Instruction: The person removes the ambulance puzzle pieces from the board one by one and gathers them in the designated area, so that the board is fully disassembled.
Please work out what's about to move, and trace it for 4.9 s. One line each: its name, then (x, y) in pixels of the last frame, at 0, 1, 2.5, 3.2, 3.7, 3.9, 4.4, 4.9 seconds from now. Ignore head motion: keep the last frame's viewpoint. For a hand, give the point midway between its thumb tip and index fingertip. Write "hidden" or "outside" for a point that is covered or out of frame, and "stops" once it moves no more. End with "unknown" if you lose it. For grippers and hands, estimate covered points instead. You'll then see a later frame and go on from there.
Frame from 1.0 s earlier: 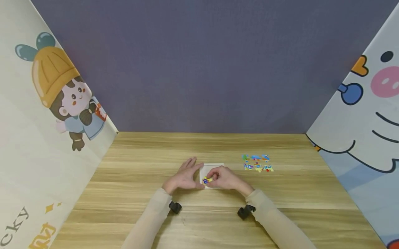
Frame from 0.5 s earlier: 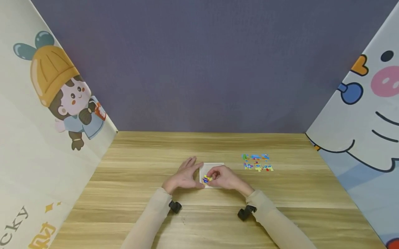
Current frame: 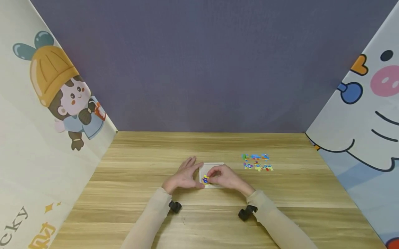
yellow puzzle piece with blue and red stripe: (206, 180) (217, 172) (247, 173) (249, 175) (249, 175) (249, 176) (249, 175) hidden
right hand: (209, 181) (220, 172) (252, 172) (254, 174) (254, 178) (254, 179) (254, 178) (245, 174)

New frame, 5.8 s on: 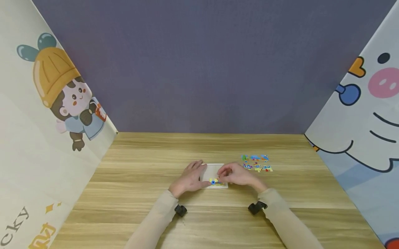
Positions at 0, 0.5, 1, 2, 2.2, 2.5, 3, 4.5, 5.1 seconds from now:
yellow edge puzzle piece with blue wheel: (213, 182) (213, 182) (213, 182) (214, 182) (214, 182) (214, 182) (214, 181) (220, 178) (233, 176)
right hand: (220, 179) (217, 183) (217, 184) (217, 183) (217, 183) (217, 183) (217, 182) (224, 177) (237, 173)

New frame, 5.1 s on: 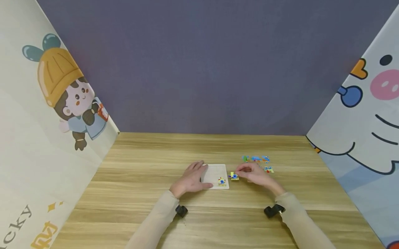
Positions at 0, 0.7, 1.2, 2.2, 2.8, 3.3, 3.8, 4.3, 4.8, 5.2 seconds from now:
yellow edge puzzle piece with blue wheel: (234, 176) (253, 174) (260, 176) (261, 178) stops
right hand: (238, 174) (257, 171) (266, 175) (266, 180) (265, 180) (264, 177) (249, 175) (231, 179) (224, 182) (223, 182)

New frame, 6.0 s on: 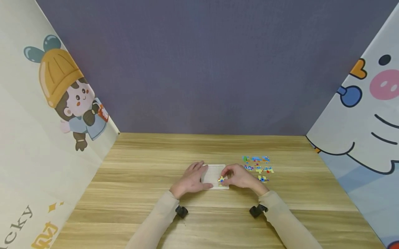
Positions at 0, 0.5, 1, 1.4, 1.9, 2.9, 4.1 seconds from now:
yellow corner puzzle piece with blue wheel: (222, 181) (222, 181) (226, 180) (234, 176) (249, 174) (275, 179) hidden
right hand: (223, 182) (223, 181) (227, 176) (237, 172) (250, 169) (277, 173) unknown

